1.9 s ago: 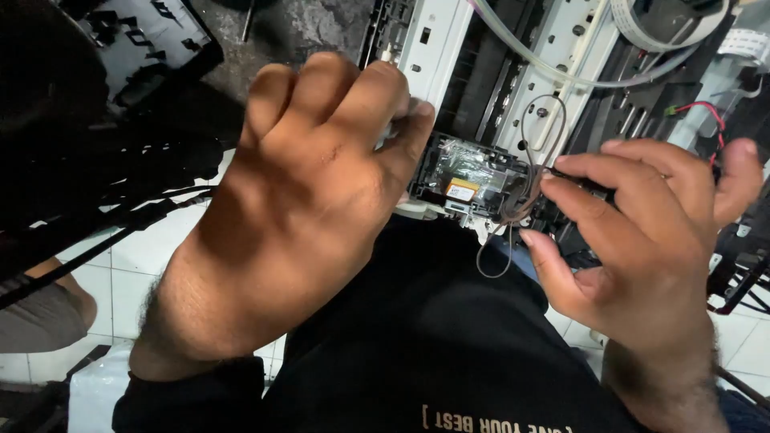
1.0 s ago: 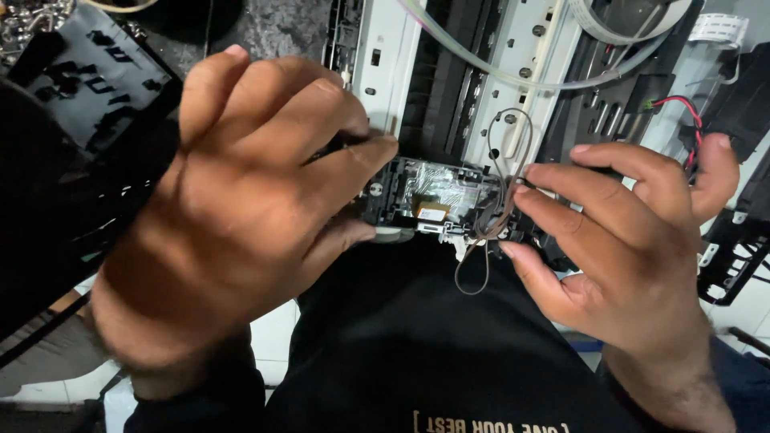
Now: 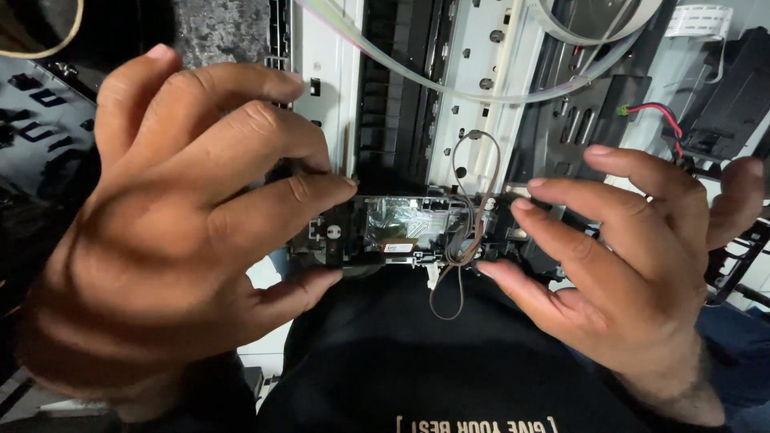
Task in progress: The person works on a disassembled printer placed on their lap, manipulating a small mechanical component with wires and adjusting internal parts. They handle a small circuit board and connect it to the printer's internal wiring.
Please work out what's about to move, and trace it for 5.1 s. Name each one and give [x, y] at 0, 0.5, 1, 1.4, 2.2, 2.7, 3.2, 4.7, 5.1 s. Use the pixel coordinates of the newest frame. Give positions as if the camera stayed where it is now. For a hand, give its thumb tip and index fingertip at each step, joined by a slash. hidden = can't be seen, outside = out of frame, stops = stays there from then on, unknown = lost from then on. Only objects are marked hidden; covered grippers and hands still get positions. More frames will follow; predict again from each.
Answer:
left hand: [342, 263]/[334, 197] [340, 271]/[338, 200] [340, 264]/[334, 192] [342, 263]/[334, 182] [355, 254]/[315, 186] [310, 188]/[319, 178] [310, 186]/[322, 192] [301, 281]/[309, 186] [271, 222]/[283, 209]
right hand: [470, 250]/[528, 220] [478, 245]/[524, 214] [472, 245]/[525, 221] [475, 248]/[529, 208] [484, 249]/[521, 213] [482, 239]/[517, 215] [490, 242]/[513, 209] [481, 245]/[508, 214] [479, 243]/[507, 217]

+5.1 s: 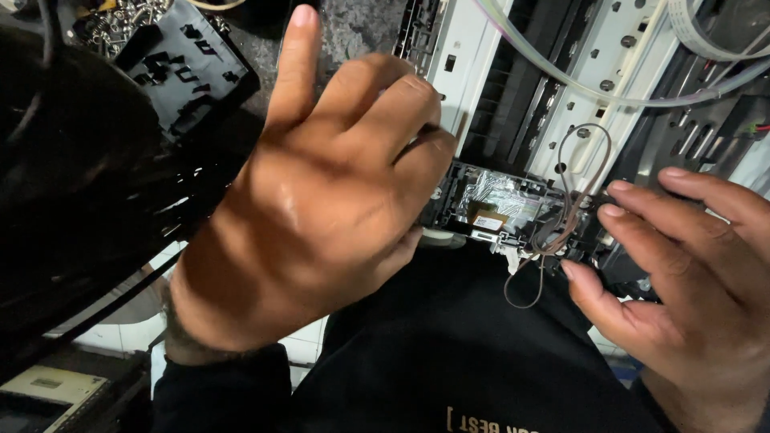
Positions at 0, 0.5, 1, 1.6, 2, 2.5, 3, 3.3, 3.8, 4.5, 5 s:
black printer carriage with attached drive belt: [510, 209] [512, 206] [512, 208] [514, 206] [518, 208] [539, 208] [580, 226] [642, 240] [607, 246] hidden outside
left hand: [400, 168]/[420, 155] [404, 181]/[430, 140] [425, 153]/[458, 129] [449, 197]/[434, 138] [444, 249]/[442, 148] [484, 252]/[476, 156] [557, 316]/[585, 184] [654, 339]/[723, 217] [566, 303]/[665, 225] outside outside
right hand: [569, 238]/[609, 213] [572, 240]/[614, 212] [575, 236]/[617, 212] [570, 238]/[613, 220] [568, 243]/[610, 223] [572, 240]/[616, 215] [577, 238]/[624, 197] [579, 252]/[656, 213] [557, 245]/[648, 188] outside outside

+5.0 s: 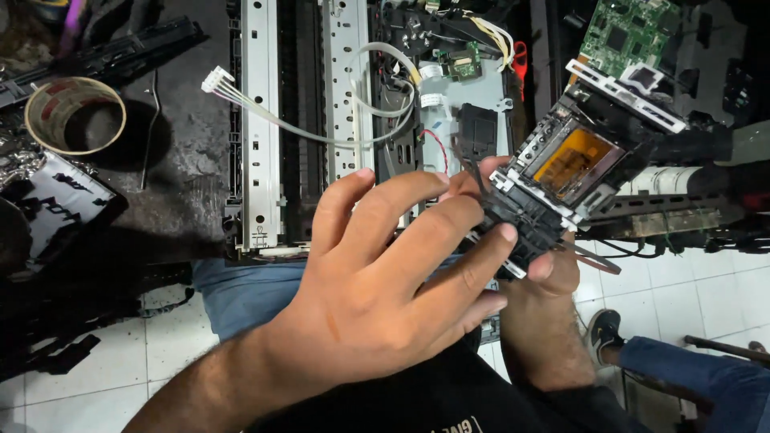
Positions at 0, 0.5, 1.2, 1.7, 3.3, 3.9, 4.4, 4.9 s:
black printer carriage with attached drive belt: [573, 168] [557, 158] [445, 126] [443, 117] [463, 124] [402, 92] [403, 87] [419, 97]
left hand: [505, 264]/[494, 234] [490, 264]/[487, 206] [423, 202]/[423, 198] [415, 194]/[413, 187] [416, 189]/[422, 187] [369, 170]/[373, 161] [359, 170]/[363, 168] [382, 189]/[378, 175]
right hand: [538, 269]/[493, 169] [505, 247]/[495, 146] [420, 208]/[489, 144] [430, 196]/[474, 155] [513, 204]/[538, 215] [523, 234]/[553, 209] [571, 312]/[539, 272] [408, 188]/[417, 180]

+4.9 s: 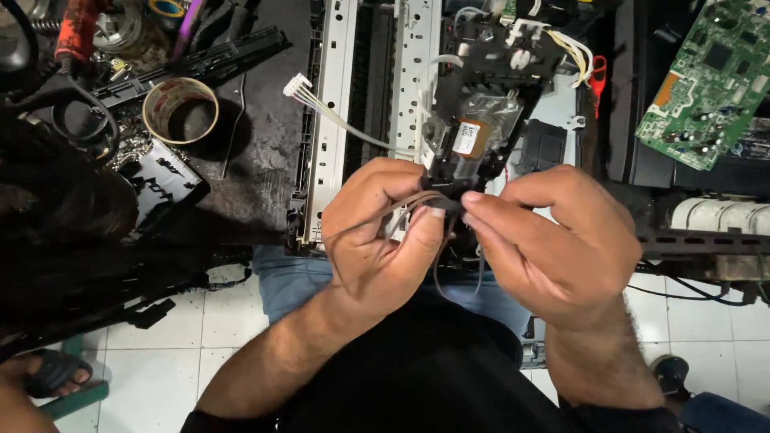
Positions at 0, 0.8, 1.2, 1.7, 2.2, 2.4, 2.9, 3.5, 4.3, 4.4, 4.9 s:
black printer carriage with attached drive belt: [487, 114] [521, 136] [511, 121] [515, 125] [519, 139] [484, 165] [487, 161] [517, 154] [394, 174] [388, 177] [392, 211]
left hand: [441, 201]/[438, 187] [456, 196]/[455, 195] [451, 191]/[446, 192] [450, 196]/[451, 194] [453, 200]/[448, 190] [447, 216]/[432, 194] [449, 213]/[432, 191] [377, 213]/[453, 195] [397, 232]/[383, 251] [396, 240]/[386, 260] [416, 260]/[425, 263]
right hand: [466, 201]/[476, 195] [524, 240]/[539, 261] [451, 251]/[490, 217] [548, 257]/[558, 249] [570, 226]/[539, 206] [478, 248]/[501, 235] [476, 208]/[512, 205] [501, 220]/[513, 208] [423, 208]/[450, 202] [422, 216]/[450, 208] [428, 229]/[462, 232]

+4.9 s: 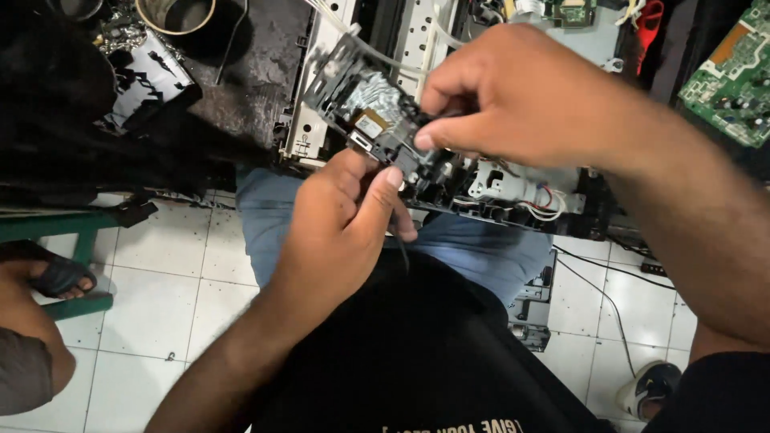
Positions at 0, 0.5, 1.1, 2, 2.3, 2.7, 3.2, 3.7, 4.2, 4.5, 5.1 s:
black printer carriage with attached drive belt: [379, 114] [385, 131] [382, 133] [379, 142] [378, 142] [378, 138] [381, 137] [381, 146] [380, 139] [373, 138] [378, 150]
left hand: [398, 171]/[408, 181] [396, 202]/[387, 181] [385, 199]/[386, 173] [358, 169]/[339, 151] [313, 130]/[299, 114] [310, 111]/[310, 121] [308, 112]/[309, 119] [304, 109]/[304, 114] [309, 94]/[304, 98] [302, 103]/[301, 95] [315, 141]/[311, 94]
right hand: [419, 145]/[455, 150] [410, 141]/[425, 143] [407, 138]/[424, 140] [408, 137]/[419, 146] [406, 140]/[417, 147] [407, 142]/[404, 136] [441, 159]/[421, 113] [444, 191]/[449, 146] [441, 186]/[448, 129] [437, 191]/[438, 136] [438, 198]/[436, 145]

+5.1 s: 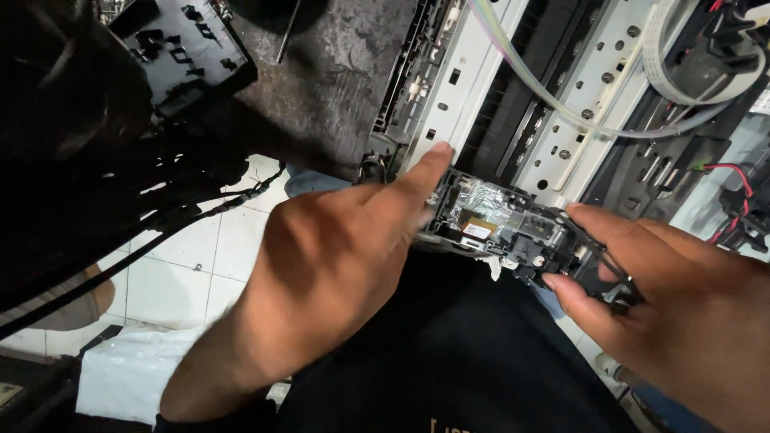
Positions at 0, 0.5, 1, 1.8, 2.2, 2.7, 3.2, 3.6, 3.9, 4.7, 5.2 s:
black printer carriage with attached drive belt: [503, 224] [505, 222] [505, 223] [500, 217] [496, 217] [498, 216] [496, 213] [502, 202] [499, 198] [498, 211] [509, 193]
left hand: [427, 210]/[441, 156] [440, 203]/[450, 153] [432, 204]/[441, 158] [425, 277]/[415, 177] [411, 215]/[428, 161] [411, 223]/[436, 154] [399, 200]/[432, 160] [409, 172]/[438, 139] [403, 168]/[422, 118] [392, 144]/[402, 92] [394, 138]/[414, 91]
right hand: [557, 282]/[571, 213] [550, 278]/[579, 211] [547, 273]/[575, 209] [482, 236]/[507, 192] [479, 238]/[507, 191] [481, 232]/[510, 191] [483, 235]/[517, 187] [482, 234]/[523, 173] [487, 236]/[528, 176] [488, 229]/[524, 182] [495, 221]/[541, 162]

